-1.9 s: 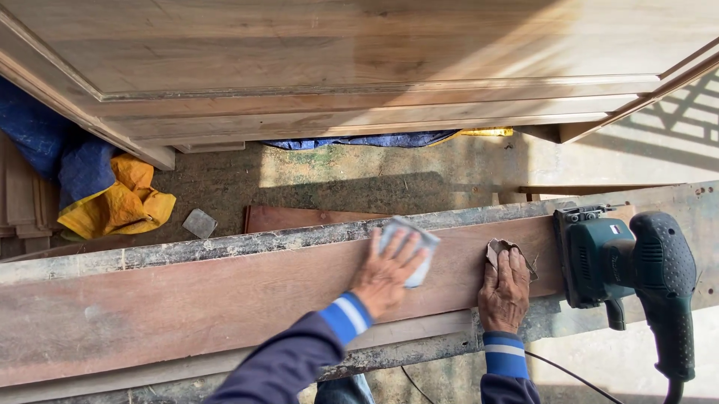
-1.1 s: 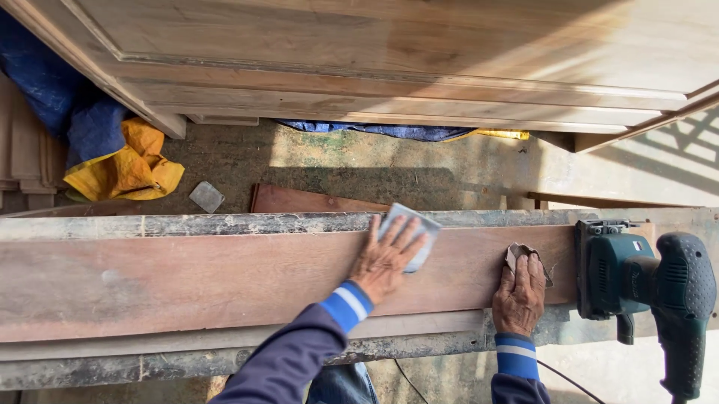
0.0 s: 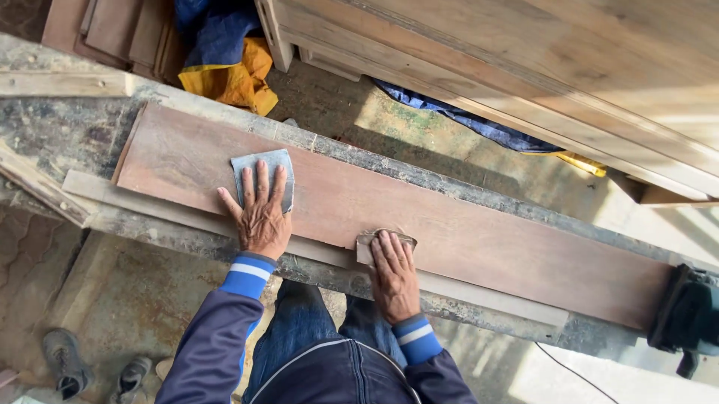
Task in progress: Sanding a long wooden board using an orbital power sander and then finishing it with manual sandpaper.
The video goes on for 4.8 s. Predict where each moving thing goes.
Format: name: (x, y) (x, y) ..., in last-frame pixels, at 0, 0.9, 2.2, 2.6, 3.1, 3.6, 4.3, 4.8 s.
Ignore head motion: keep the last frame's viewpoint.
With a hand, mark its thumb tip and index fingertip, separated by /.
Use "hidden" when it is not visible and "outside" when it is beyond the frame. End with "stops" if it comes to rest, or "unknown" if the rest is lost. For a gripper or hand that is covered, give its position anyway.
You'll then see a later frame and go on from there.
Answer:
light blue-grey sandpaper sheet: (263, 181) (268, 181) (255, 182) (257, 184) (255, 181) (260, 184) (442, 272) (231, 209)
folded brown sandpaper: (384, 247) (401, 255) (484, 228) (431, 242) (393, 249) (404, 250) (580, 276) (498, 249)
left hand: (289, 208)/(282, 170) (292, 213)/(286, 171) (284, 202)/(271, 170) (285, 202)/(271, 168) (283, 201)/(270, 168) (292, 203)/(277, 168) (430, 296)/(458, 271) (259, 225)/(243, 191)
right hand: (386, 267)/(386, 239) (391, 270)/(397, 246) (472, 237)/(480, 218) (421, 255)/(425, 234) (382, 265)/(384, 241) (393, 268)/(399, 243) (560, 278)/(578, 270) (485, 255)/(496, 242)

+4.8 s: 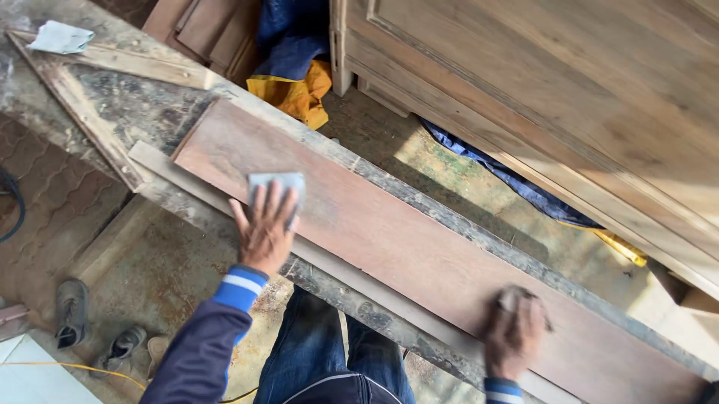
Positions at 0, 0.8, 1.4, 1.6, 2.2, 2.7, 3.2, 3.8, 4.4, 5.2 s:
light blue-grey sandpaper sheet: (276, 199) (227, 152) (226, 153) (227, 155) (223, 155) (223, 153) (226, 150) (335, 238) (326, 237) (236, 183)
folded brown sandpaper: (521, 306) (302, 225) (279, 230) (365, 274) (320, 244) (364, 232) (427, 254) (456, 303) (454, 302) (303, 236)
left hand: (296, 220)/(292, 186) (228, 186)/(246, 148) (226, 188)/(243, 152) (225, 190)/(244, 152) (221, 188)/(242, 153) (219, 187)/(243, 152) (221, 186)/(247, 150) (316, 252)/(348, 248) (299, 246)/(336, 250) (226, 207)/(258, 185)
right hand: (507, 308)/(522, 298) (290, 235)/(298, 217) (269, 236)/(285, 221) (345, 266)/(365, 263) (310, 244)/(322, 231) (352, 230)/(368, 225) (414, 244)/(433, 245) (439, 293)/(460, 295) (435, 293)/(457, 294) (284, 243)/(303, 225)

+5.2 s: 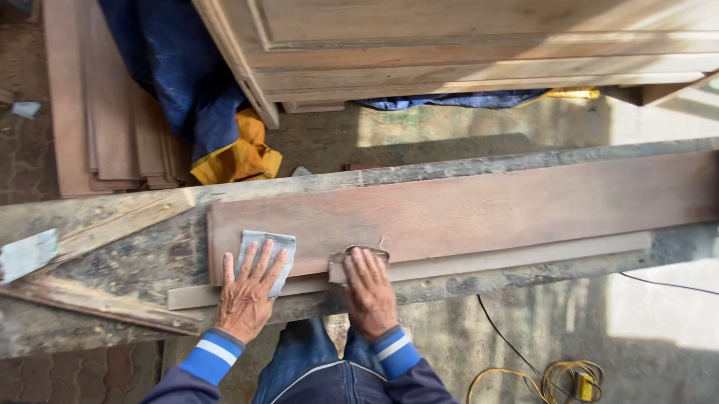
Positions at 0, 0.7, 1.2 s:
light blue-grey sandpaper sheet: (266, 261) (248, 284) (388, 258)
folded brown sandpaper: (357, 264) (219, 224) (281, 243)
left hand: (270, 288)/(288, 249) (269, 305)/(255, 267) (411, 266)/(387, 240)
right hand: (346, 281)/(352, 255) (227, 246)/(212, 227) (301, 253)/(272, 245)

